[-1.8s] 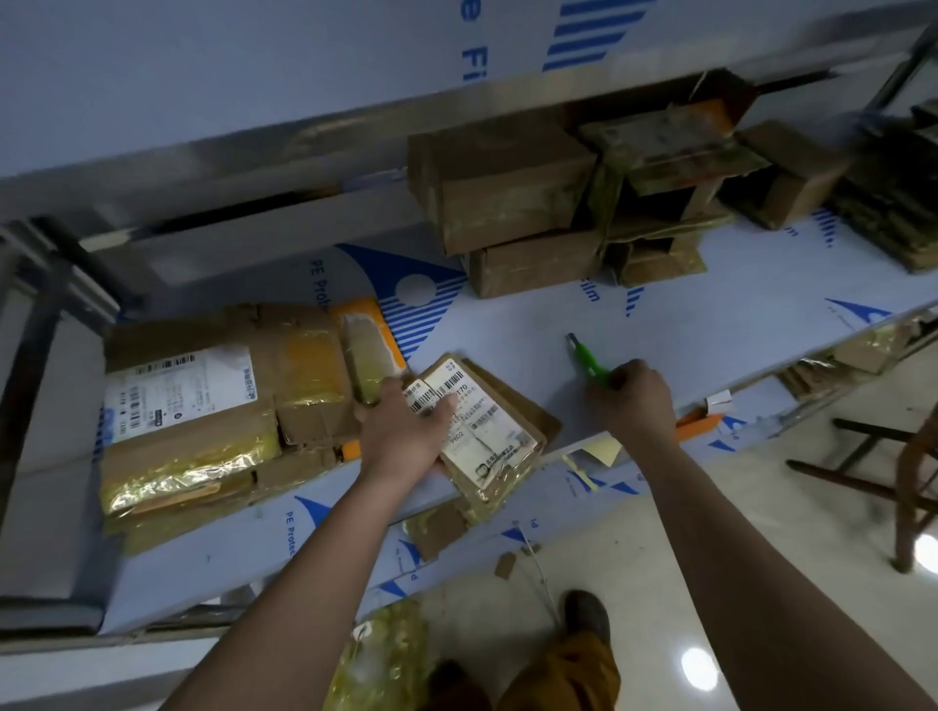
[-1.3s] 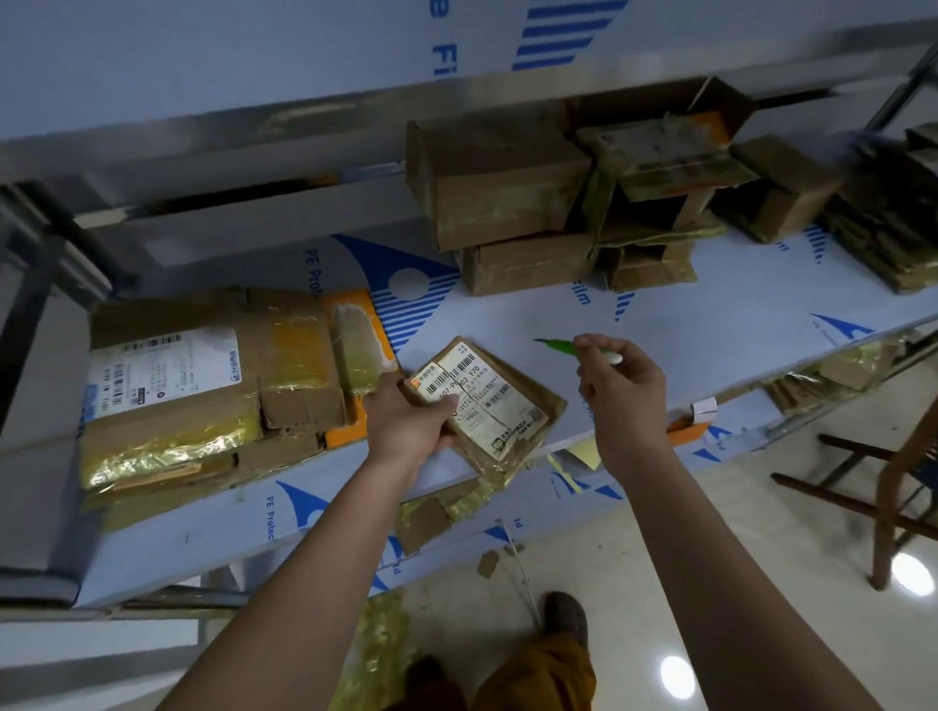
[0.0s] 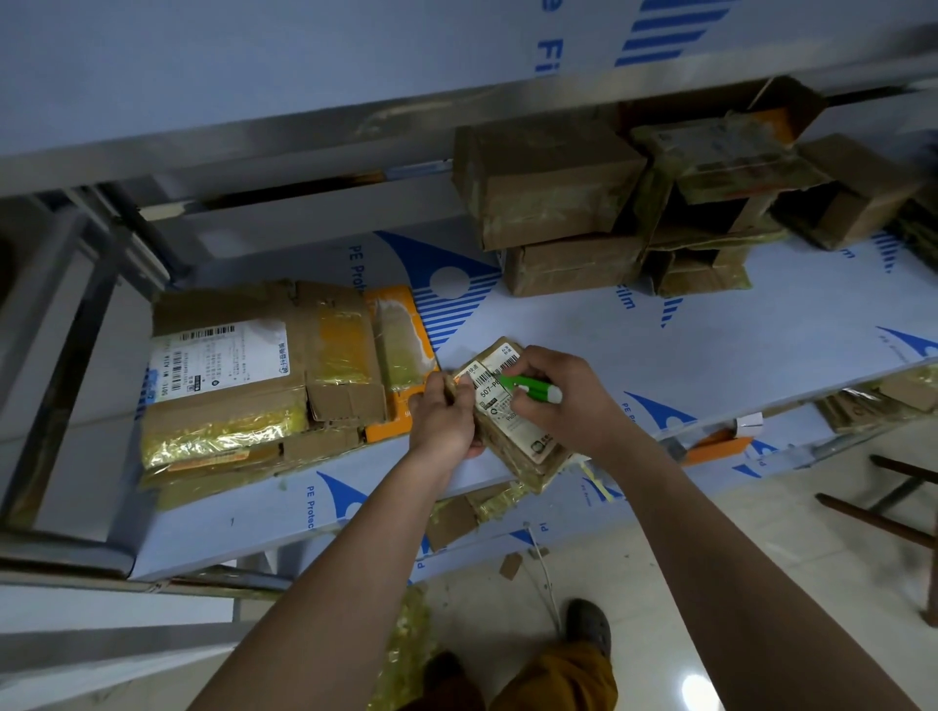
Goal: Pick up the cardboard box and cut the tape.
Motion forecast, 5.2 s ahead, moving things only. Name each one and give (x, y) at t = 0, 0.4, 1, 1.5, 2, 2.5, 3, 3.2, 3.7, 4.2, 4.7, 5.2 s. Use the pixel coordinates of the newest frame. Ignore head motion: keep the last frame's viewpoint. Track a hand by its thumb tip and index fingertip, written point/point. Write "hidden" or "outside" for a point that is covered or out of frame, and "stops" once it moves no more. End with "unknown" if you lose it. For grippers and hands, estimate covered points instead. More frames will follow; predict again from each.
small cardboard box with white label: (511, 412) (519, 414) (516, 422) (518, 419) (531, 395) (546, 394) stops
green utility knife: (526, 386) (558, 405) (563, 438) (580, 452) (666, 446) (667, 418) (647, 412) (645, 411) (651, 426) (666, 457) (647, 429) (661, 450)
left hand: (463, 372)/(464, 385) (468, 373)/(463, 383) (470, 374)/(463, 378) (471, 375)/(468, 387) (472, 372)/(457, 386) (577, 402)/(574, 348) (586, 432)/(576, 353) (575, 429)/(575, 353) (575, 425)/(574, 353) (575, 428)/(575, 354) stops
right hand: (515, 394)/(507, 380) (542, 411)/(541, 407) (544, 441)/(548, 440) (557, 455)/(562, 452) (640, 441)/(641, 433) (647, 400)/(648, 401) (630, 398)/(627, 392) (629, 394)/(625, 389) (630, 409)/(624, 408) (631, 435)/(632, 437) (625, 417)/(620, 417) (623, 432)/(636, 439)

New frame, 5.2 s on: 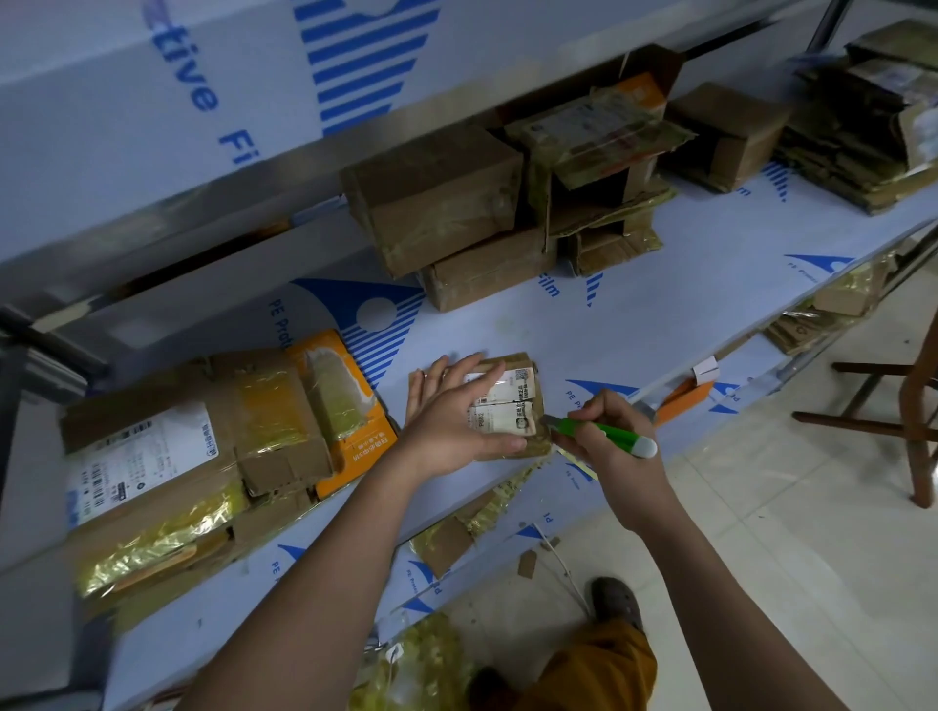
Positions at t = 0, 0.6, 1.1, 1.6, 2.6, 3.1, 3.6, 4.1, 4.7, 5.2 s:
small cardboard box with white label: (482, 406) (481, 408) (518, 381) (491, 399) stops
green utility knife: (602, 434) (599, 437) (642, 435) (613, 389) (597, 392) (605, 397) (595, 409) (603, 411) (607, 419) (599, 410)
left hand: (524, 437)/(506, 358) (524, 436)/(505, 360) (530, 379)/(484, 353) (510, 391)/(503, 334) (511, 411)/(492, 355) (511, 405)/(491, 352) (510, 411)/(492, 355) (517, 406)/(513, 378) (517, 415)/(509, 385) (517, 416)/(509, 385)
right hand: (567, 424)/(574, 431) (567, 425)/(567, 428) (623, 417)/(620, 416) (589, 375)/(590, 373) (576, 384)/(569, 383) (582, 385)/(578, 388) (574, 397)/(571, 400) (578, 398)/(575, 398) (576, 402)/(578, 409) (574, 394)/(571, 394)

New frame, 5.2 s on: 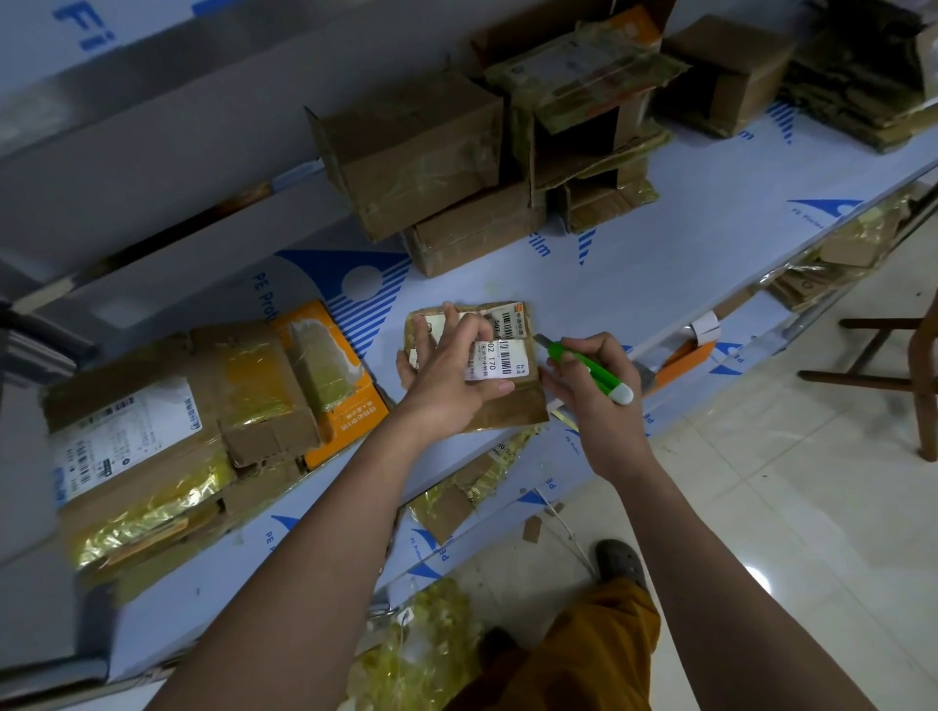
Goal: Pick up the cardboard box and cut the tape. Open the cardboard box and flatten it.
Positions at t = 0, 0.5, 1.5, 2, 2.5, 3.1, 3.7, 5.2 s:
small cardboard box with white label: (475, 367) (474, 365) (476, 363) (476, 365) (478, 368) (480, 367) (466, 351) (450, 350)
green utility knife: (588, 368) (589, 372) (616, 386) (595, 392) (602, 333) (579, 307) stops
left hand: (506, 379)/(495, 346) (504, 378)/(494, 347) (506, 381)/(492, 349) (504, 380)/(491, 353) (508, 379)/(486, 324) (436, 353)/(428, 344) (415, 330)/(389, 319) (399, 386)/(378, 309)
right hand: (564, 353)/(560, 354) (563, 358)/(558, 358) (579, 376)/(582, 380) (554, 377)/(559, 385) (584, 333)/(585, 301) (507, 326)/(517, 275) (488, 335)/(503, 285) (495, 329)/(504, 294)

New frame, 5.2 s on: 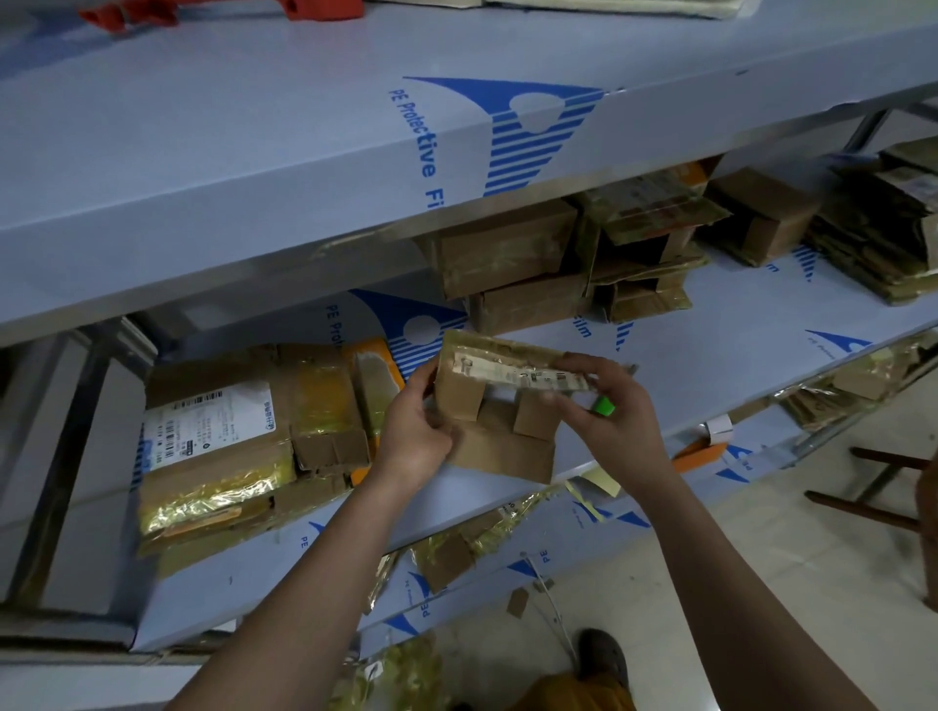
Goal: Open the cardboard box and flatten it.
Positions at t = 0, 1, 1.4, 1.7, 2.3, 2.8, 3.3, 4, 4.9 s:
small cardboard box with white label: (503, 403) (493, 408) (490, 411) (491, 411) (485, 427) (492, 452) (489, 420) (483, 409) (492, 413)
left hand: (450, 426)/(445, 356) (438, 361)/(443, 365) (478, 396)/(446, 370) (477, 401)/(444, 368) (416, 451)/(437, 381) (445, 400)/(445, 409) (447, 459)/(445, 378) (436, 391)/(437, 384) (444, 377)/(435, 373)
right hand: (547, 393)/(558, 366) (506, 399)/(536, 371) (507, 402)/(542, 376) (521, 418)/(535, 379) (553, 440)/(531, 406) (561, 411)/(555, 392) (545, 454)/(547, 395) (539, 409)/(561, 366) (550, 415)/(549, 413)

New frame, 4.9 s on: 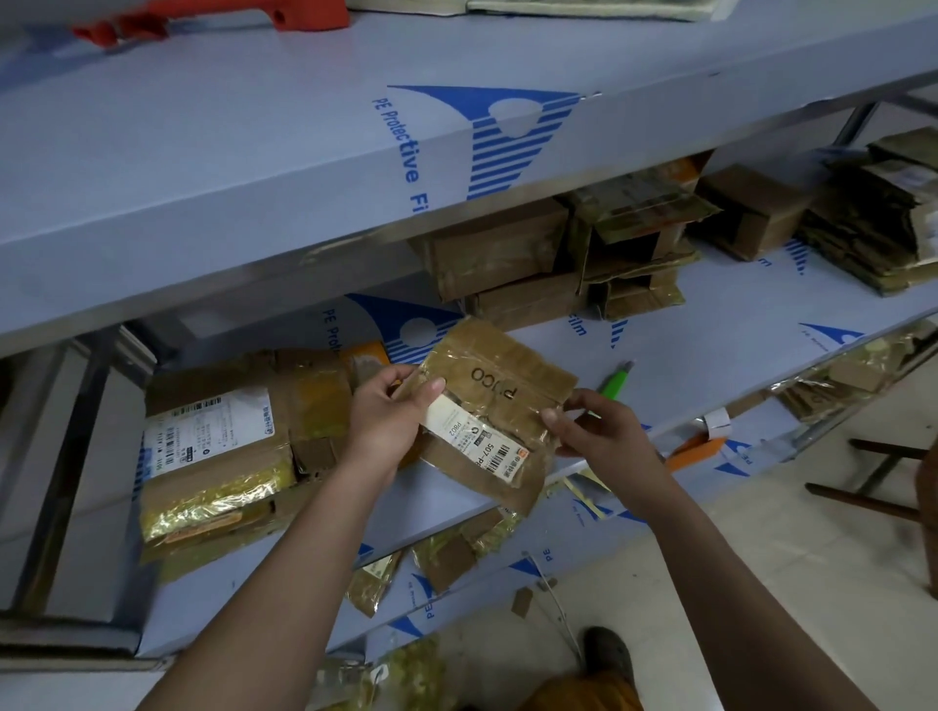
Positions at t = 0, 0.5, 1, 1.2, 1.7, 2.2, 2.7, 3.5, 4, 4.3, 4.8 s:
small cardboard box with white label: (488, 412) (483, 419) (489, 431) (488, 439) (495, 410) (533, 409) (582, 413) (549, 427) (503, 438) (480, 451) (458, 411)
left hand: (440, 378)/(432, 374) (427, 390)/(426, 387) (435, 387)/(438, 383) (440, 388)/(444, 385) (428, 394)/(429, 390) (468, 409)/(469, 404) (510, 399)/(528, 386) (462, 446)/(472, 433) (462, 421)/(465, 425) (442, 466)/(427, 438) (406, 444)/(369, 379)
right hand: (546, 412)/(545, 411) (525, 434)/(535, 420) (539, 456)/(524, 424) (526, 473)/(515, 459) (568, 407)/(590, 396) (582, 403)/(584, 394) (637, 410)/(582, 416) (676, 392)/(646, 395) (539, 437)/(560, 406) (537, 430)/(564, 420) (514, 422)/(552, 386)

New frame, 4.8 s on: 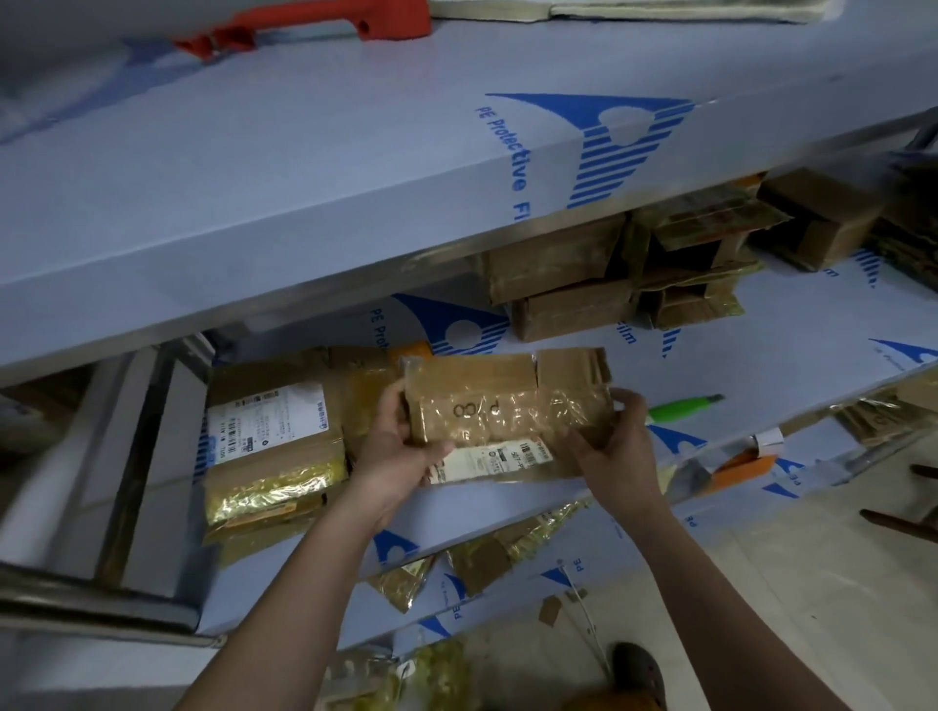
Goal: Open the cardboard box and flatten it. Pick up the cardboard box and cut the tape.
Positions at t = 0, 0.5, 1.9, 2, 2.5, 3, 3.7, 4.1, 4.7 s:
small cardboard box with white label: (506, 415) (314, 422) (299, 411) stops
green utility knife: (682, 409) (682, 409) (694, 405) (708, 386) (805, 331) (805, 331) (805, 331) (805, 331) (750, 368)
taped brown cardboard box: (551, 258) (551, 258) (551, 258) (551, 258) (567, 247) (569, 285) (638, 351) (640, 385) (632, 373)
left hand: (455, 446)/(420, 380) (287, 436)/(270, 409) (553, 332)/(544, 263) (554, 312)/(530, 244) (553, 264)/(531, 285) (513, 324)/(505, 323) (557, 337)/(556, 342) (567, 342)/(524, 349) (610, 364)/(578, 339)
right hand: (563, 429)/(603, 394) (369, 421)/(376, 385) (643, 423)/(643, 399) (658, 419)/(660, 394) (701, 314)/(677, 286) (635, 276)/(619, 216) (683, 306)/(688, 323) (677, 333)/(679, 350) (752, 364)/(726, 349)

